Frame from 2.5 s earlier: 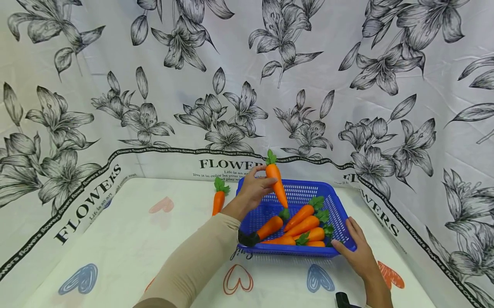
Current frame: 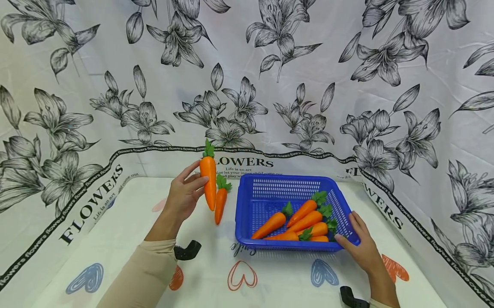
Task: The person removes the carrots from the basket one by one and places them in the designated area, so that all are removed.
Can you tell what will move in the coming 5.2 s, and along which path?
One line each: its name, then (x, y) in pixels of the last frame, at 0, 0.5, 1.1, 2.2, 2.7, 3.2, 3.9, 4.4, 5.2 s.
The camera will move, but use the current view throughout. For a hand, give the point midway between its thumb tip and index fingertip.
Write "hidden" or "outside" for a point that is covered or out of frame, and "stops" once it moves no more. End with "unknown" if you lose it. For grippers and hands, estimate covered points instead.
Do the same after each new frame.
orange toy carrot with green leaves: (209, 178) (199, 176) (195, 179) (198, 189) (202, 194) (202, 199) stops
left hand: (197, 168) (186, 167) (183, 172) (189, 185) (193, 190) (192, 196) (195, 197) (194, 196) (192, 201)

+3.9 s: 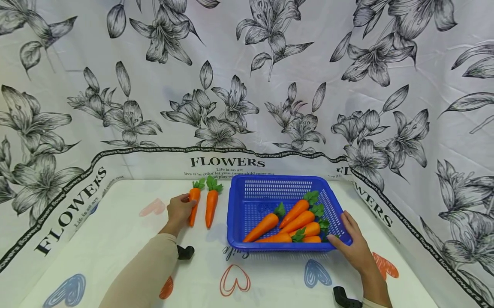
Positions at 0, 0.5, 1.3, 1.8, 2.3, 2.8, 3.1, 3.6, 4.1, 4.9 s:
left hand: (185, 199) (184, 199) (181, 204) (180, 194) (198, 178) (214, 168) (227, 165) (249, 169) (259, 174) (267, 196)

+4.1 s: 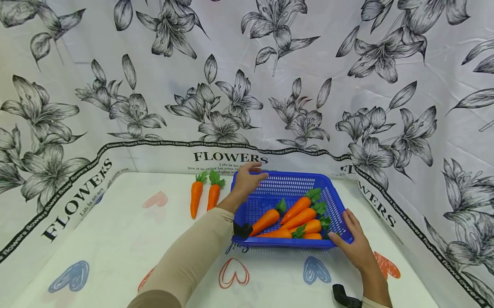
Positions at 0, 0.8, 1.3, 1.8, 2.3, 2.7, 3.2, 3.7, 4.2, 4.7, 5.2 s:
orange toy carrot with green leaves: (268, 220) (268, 220) (268, 220) (266, 220) (269, 225) (268, 224) (269, 221) (271, 212) (271, 210) (272, 204) (271, 194)
left hand: (260, 170) (269, 192) (273, 203) (274, 212) (271, 224) (267, 226) (269, 220) (271, 208) (272, 205) (271, 198) (267, 187)

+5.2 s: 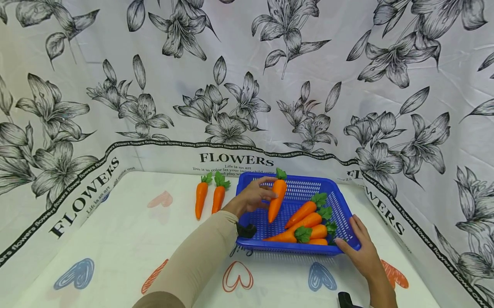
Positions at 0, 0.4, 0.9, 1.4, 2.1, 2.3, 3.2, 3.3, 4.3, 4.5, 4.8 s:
orange toy carrot with green leaves: (277, 197) (275, 190) (274, 183) (267, 175) (253, 168) (247, 167) (221, 166) (218, 165) (196, 168) (192, 168) (187, 171)
left hand: (273, 189) (270, 180) (267, 172) (260, 166) (245, 157) (240, 156) (213, 155) (211, 155) (188, 156) (184, 157) (179, 160)

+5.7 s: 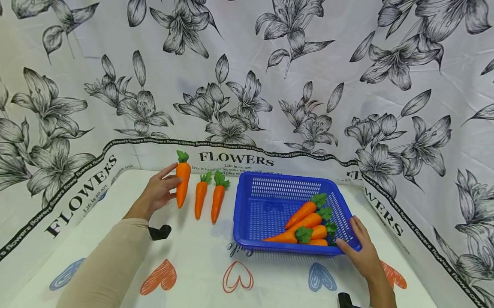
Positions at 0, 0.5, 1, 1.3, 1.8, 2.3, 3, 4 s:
orange toy carrot with green leaves: (183, 180) (184, 187) (182, 195) stops
left hand: (174, 170) (174, 180) (174, 188) (173, 191) (173, 193) (172, 194) (172, 190) (167, 187)

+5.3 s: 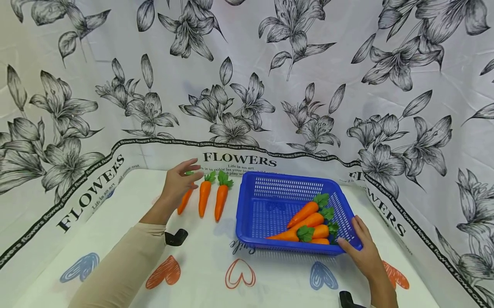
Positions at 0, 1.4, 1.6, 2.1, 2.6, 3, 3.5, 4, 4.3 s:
left hand: (194, 166) (228, 157) (233, 157) (245, 158) (262, 165) (274, 174) (286, 189) (294, 203) (294, 214)

